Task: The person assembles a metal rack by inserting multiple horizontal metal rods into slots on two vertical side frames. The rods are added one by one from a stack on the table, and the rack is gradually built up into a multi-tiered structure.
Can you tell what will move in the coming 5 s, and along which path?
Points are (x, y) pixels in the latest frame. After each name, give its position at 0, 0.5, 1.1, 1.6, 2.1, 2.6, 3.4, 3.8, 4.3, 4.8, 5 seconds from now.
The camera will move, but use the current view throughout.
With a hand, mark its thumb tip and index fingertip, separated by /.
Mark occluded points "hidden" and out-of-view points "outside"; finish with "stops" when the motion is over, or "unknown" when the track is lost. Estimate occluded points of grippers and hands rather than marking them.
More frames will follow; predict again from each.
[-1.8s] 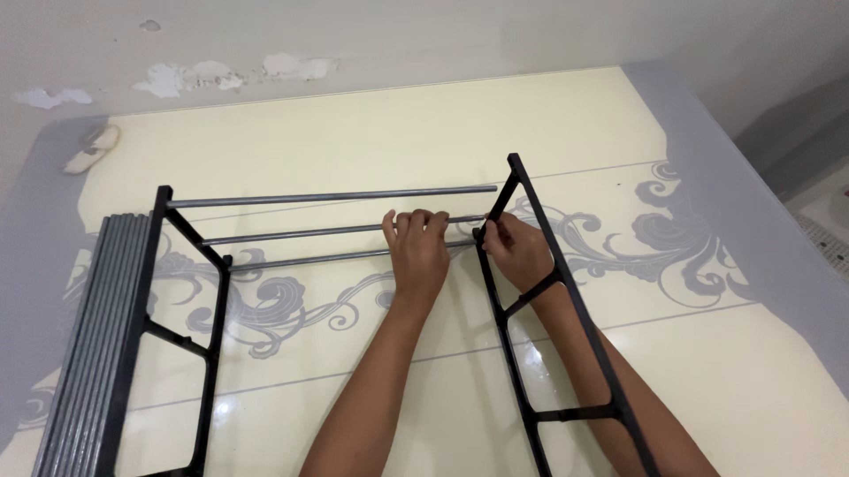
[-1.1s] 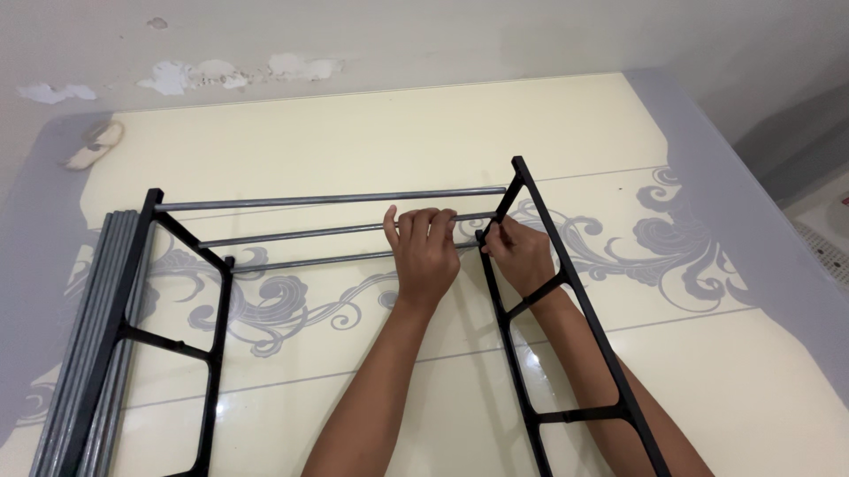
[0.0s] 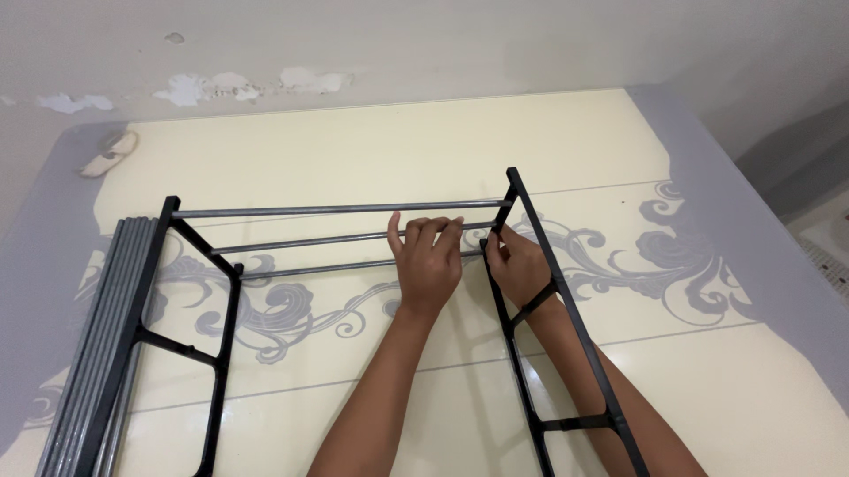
black ladder-shaped side frame: (176, 347) (176, 347) (176, 347) (176, 347) (176, 347) (176, 347) (135, 359) (140, 361) (154, 352) (154, 348) (162, 346)
black ladder-shaped side frame: (548, 334) (543, 331) (550, 334) (550, 333) (548, 333) (541, 336) (536, 331) (530, 335) (524, 337) (521, 333) (528, 328)
gray metal rod: (340, 208) (335, 204) (334, 204) (333, 203) (331, 201) (332, 200) (325, 201) (318, 203) (320, 200) (320, 197) (326, 195)
gray metal rod: (353, 237) (345, 239) (345, 239) (345, 239) (345, 239) (345, 239) (337, 239) (333, 241) (335, 238) stops
gray metal rod: (359, 265) (359, 265) (359, 265) (359, 265) (359, 265) (359, 265) (344, 267) (339, 269) (350, 265) stops
left hand: (455, 233)/(459, 219) (451, 198)/(440, 189) (429, 188)/(445, 191) (424, 190)/(441, 189) (422, 187)/(440, 187) (432, 186)/(447, 185) (167, 228)/(133, 223) (168, 220)/(139, 217) (214, 264)/(185, 273) (203, 262)/(193, 247) (196, 255)/(199, 246)
right hand: (490, 236)/(493, 227) (502, 207)/(518, 186) (506, 199)/(506, 185) (506, 198)/(506, 187) (503, 200)/(505, 188) (501, 201)/(506, 201) (510, 211)/(503, 179) (508, 205)/(498, 179) (485, 239)/(488, 218) (497, 255)/(479, 214) (480, 258)/(480, 224)

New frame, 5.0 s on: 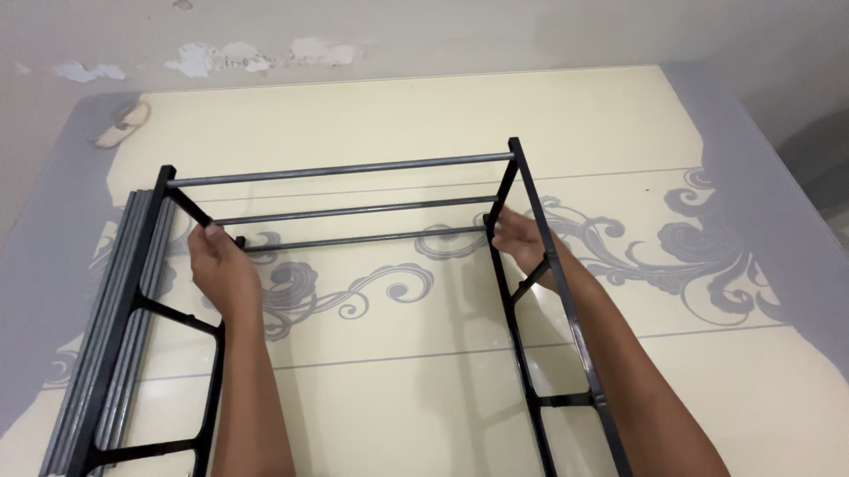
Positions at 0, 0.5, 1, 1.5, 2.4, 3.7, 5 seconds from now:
black ladder-shaped side frame: (178, 317) (177, 316) (194, 334) (84, 448) (167, 411) (102, 407) (102, 407)
black ladder-shaped side frame: (544, 313) (537, 307) (562, 302) (562, 302) (572, 276) (519, 351) (519, 351)
gray metal rod: (341, 170) (338, 165) (351, 155) (351, 155) (343, 111) (328, 123) (328, 123)
gray metal rod: (353, 211) (350, 207) (368, 194) (368, 194) (362, 153) (336, 172) (336, 172)
gray metal rod: (365, 238) (359, 236) (372, 225) (372, 225) (370, 192) (343, 206) (343, 206)
gray metal rod: hidden hidden hidden hidden hidden (135, 356) (409, 270)
left hand: (211, 227)/(213, 218) (241, 233)/(232, 241) (306, 231)/(250, 209) (395, 102)/(298, 31) (217, 295)/(188, 253) (136, 379)/(117, 362) (7, 337)/(43, 324)
right hand: (497, 239)/(498, 205) (506, 253)/(492, 214) (585, 176)/(559, 173) (591, 343)/(613, 249) (582, 208)/(576, 208) (569, 448)/(566, 354) (411, 283)/(417, 271)

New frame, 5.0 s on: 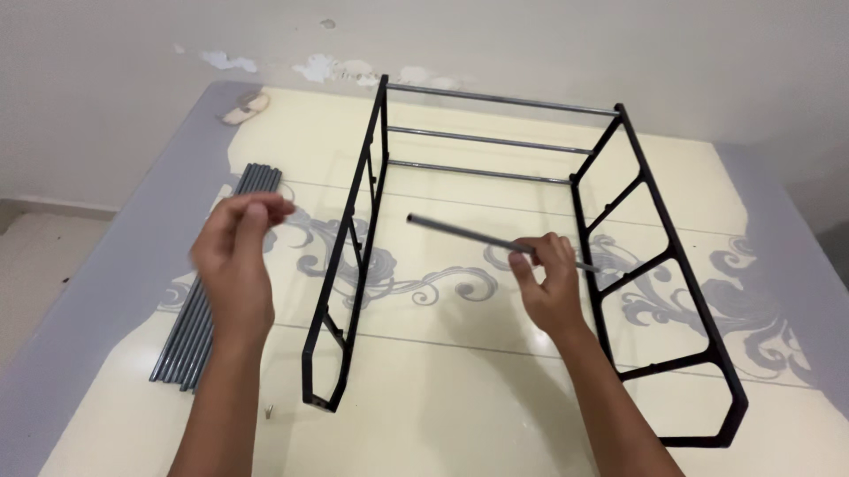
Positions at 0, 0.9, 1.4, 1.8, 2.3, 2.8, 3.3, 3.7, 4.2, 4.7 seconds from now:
black ladder-shaped side frame: (353, 244) (353, 244) (336, 276) (346, 277) (354, 282) (357, 277) (359, 291) (346, 297) stops
black ladder-shaped side frame: (634, 273) (634, 273) (634, 273) (634, 273) (634, 273) (634, 273) (634, 273) (650, 296) (650, 290) (651, 289)
gray metal rod: (511, 246) (539, 272) (497, 261) (494, 262) (495, 263) (486, 256) (483, 248) (480, 245) (478, 249) (477, 252)
left hand: (259, 210)/(278, 209) (341, 241)/(346, 250) (366, 257)/(366, 245) (365, 254)/(366, 243) (365, 255)/(367, 246) (367, 252)/(367, 247) (374, 246)/(364, 254) (399, 255)/(414, 241) (406, 255)/(433, 246) (408, 255)/(435, 246)
right hand: (513, 255)/(515, 250) (531, 274)/(529, 271) (494, 267)/(481, 256) (493, 270)/(480, 257) (488, 271)/(479, 261) (487, 259)/(476, 252) (530, 254)/(535, 245) (585, 272)/(609, 257) (597, 265)/(596, 255) (598, 265)/(596, 254)

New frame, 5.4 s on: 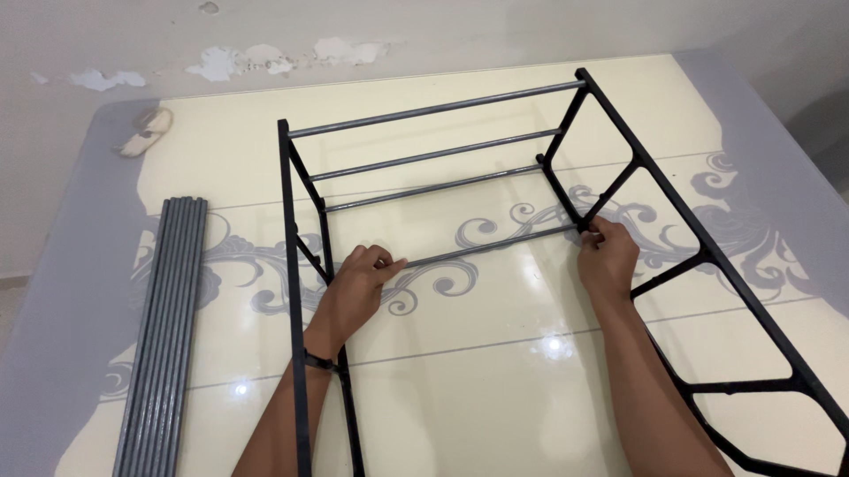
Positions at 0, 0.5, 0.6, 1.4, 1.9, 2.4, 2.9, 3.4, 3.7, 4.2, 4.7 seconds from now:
left hand: (379, 279)/(408, 263) (379, 280)/(408, 264) (378, 280)/(408, 263) (375, 280)/(407, 264) (379, 279)/(407, 264) (385, 277)/(399, 267) (330, 294)/(319, 294) (323, 294)/(327, 281) (315, 290)/(314, 292) (233, 299)/(210, 293) (203, 305)/(205, 291)
right hand: (590, 234)/(588, 218) (586, 234)/(587, 218) (586, 235)/(587, 217) (587, 235)/(585, 216) (585, 235)/(586, 216) (582, 235)/(582, 220) (582, 237)/(583, 225) (582, 239)/(582, 227) (560, 240)/(581, 222) (496, 267)/(508, 232) (499, 267)/(504, 236)

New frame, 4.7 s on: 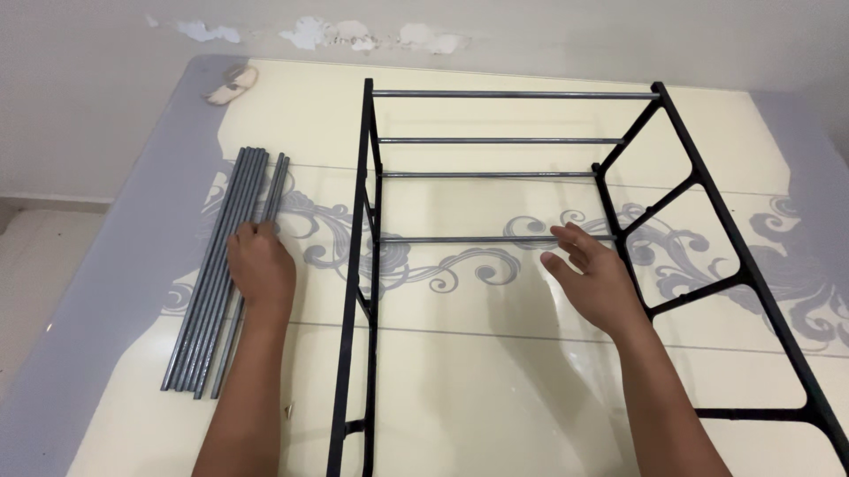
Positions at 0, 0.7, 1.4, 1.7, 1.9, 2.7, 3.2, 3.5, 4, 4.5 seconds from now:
gray metal rod: (252, 258) (269, 193) (226, 230) (330, 167) (403, 221) (566, 228) (526, 241) (540, 234) (564, 334) (618, 312)
left hand: (265, 240)/(269, 229) (266, 196)/(257, 177) (196, 178)/(212, 150) (261, 192)/(261, 183) (317, 213)/(327, 212) (334, 210)/(311, 163) (328, 219)/(310, 176) (328, 221)/(315, 183) (332, 225)/(326, 188) (332, 219)/(328, 191)
right hand: (546, 256)/(554, 231) (545, 258)/(547, 232) (545, 261)/(542, 240) (542, 275)/(537, 233) (537, 292)/(543, 238) (627, 229)/(604, 233) (592, 231)/(563, 240) (628, 220)/(596, 237) (644, 222)/(625, 268) (729, 212)/(686, 261)

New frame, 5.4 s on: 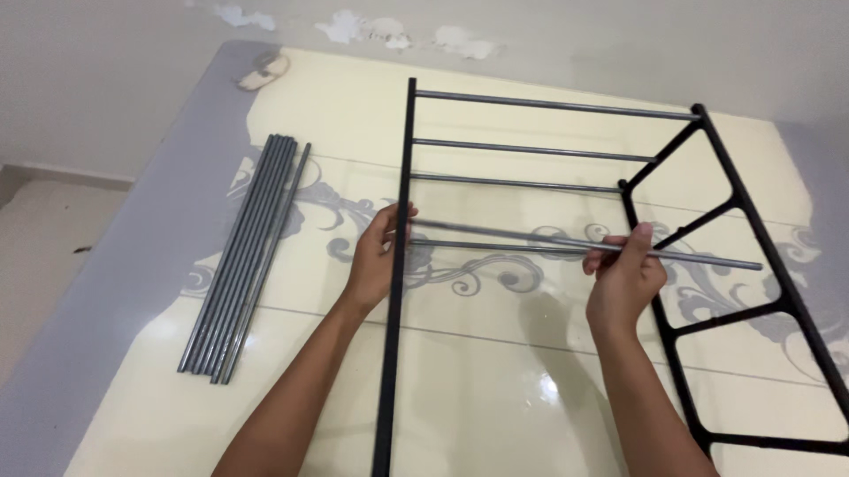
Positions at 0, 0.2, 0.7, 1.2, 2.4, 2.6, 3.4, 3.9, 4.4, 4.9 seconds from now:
black ladder-shaped side frame: (397, 285) (397, 284) (398, 276) (397, 281) (398, 299) stops
gray metal rod: (584, 244) (601, 227) (578, 228) (565, 229) (546, 223) (542, 230) (532, 224) stops
right hand: (653, 224)/(610, 246) (654, 211)/(611, 236) (659, 220)/(622, 237) (641, 220)/(606, 239) (605, 199)/(587, 228) (643, 221)/(622, 225) (654, 231)/(651, 231) (650, 228)/(654, 228) (654, 227)/(652, 225) (686, 250)/(694, 237)

